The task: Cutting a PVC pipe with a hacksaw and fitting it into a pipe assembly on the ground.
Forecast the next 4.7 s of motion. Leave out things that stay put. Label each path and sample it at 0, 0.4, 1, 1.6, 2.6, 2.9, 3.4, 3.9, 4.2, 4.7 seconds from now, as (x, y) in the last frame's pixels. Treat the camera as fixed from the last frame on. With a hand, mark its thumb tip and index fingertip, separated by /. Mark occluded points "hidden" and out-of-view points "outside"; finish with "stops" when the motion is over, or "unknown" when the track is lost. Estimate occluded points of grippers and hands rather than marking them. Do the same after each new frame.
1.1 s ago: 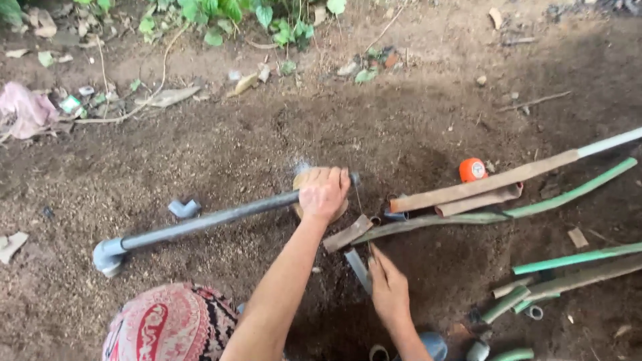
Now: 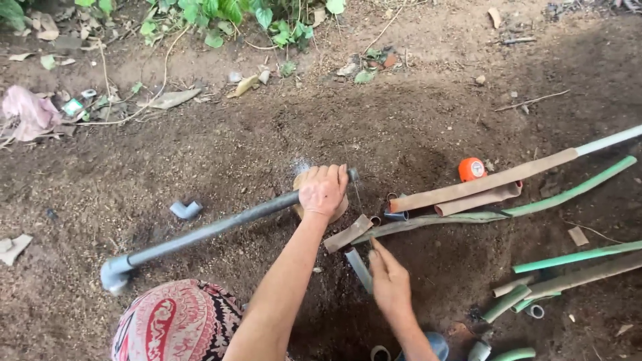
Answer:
gray PVC pipe with elbow fitting: (233, 222) (231, 216) (228, 211) (230, 215) (228, 211) stops
thin hacksaw blade: (362, 211) (361, 203) (362, 203) (355, 184) (360, 210) (356, 198) (360, 212) (359, 199) (362, 209) (359, 196)
right hand: (368, 256)/(371, 237) (368, 246)/(368, 228) (370, 246)/(370, 237) (364, 230)/(362, 217) (368, 253)/(368, 238) (364, 238)/(363, 225) (369, 251)/(367, 237) (369, 245)/(369, 232) (367, 253)/(368, 237) (367, 241)/(366, 228)

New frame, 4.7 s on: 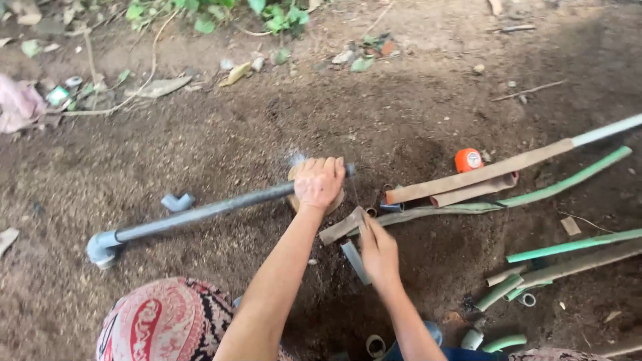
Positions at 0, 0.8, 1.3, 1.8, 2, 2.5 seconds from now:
gray PVC pipe with elbow fitting: (223, 207) (224, 206) (222, 209) (224, 211) (225, 205) (260, 205)
thin hacksaw blade: (355, 191) (355, 193) (350, 178) (362, 188) (371, 190) (383, 224)
left hand: (340, 163)/(333, 174) (339, 162)/(331, 173) (337, 161)/(331, 171) (336, 159)/(328, 171) (336, 153)/(326, 166) (279, 193)/(279, 178)
right hand: (364, 235)/(363, 222) (366, 237)/(363, 225) (362, 222)/(360, 209) (369, 226)/(371, 206) (384, 214)/(390, 196) outside/(609, 341)

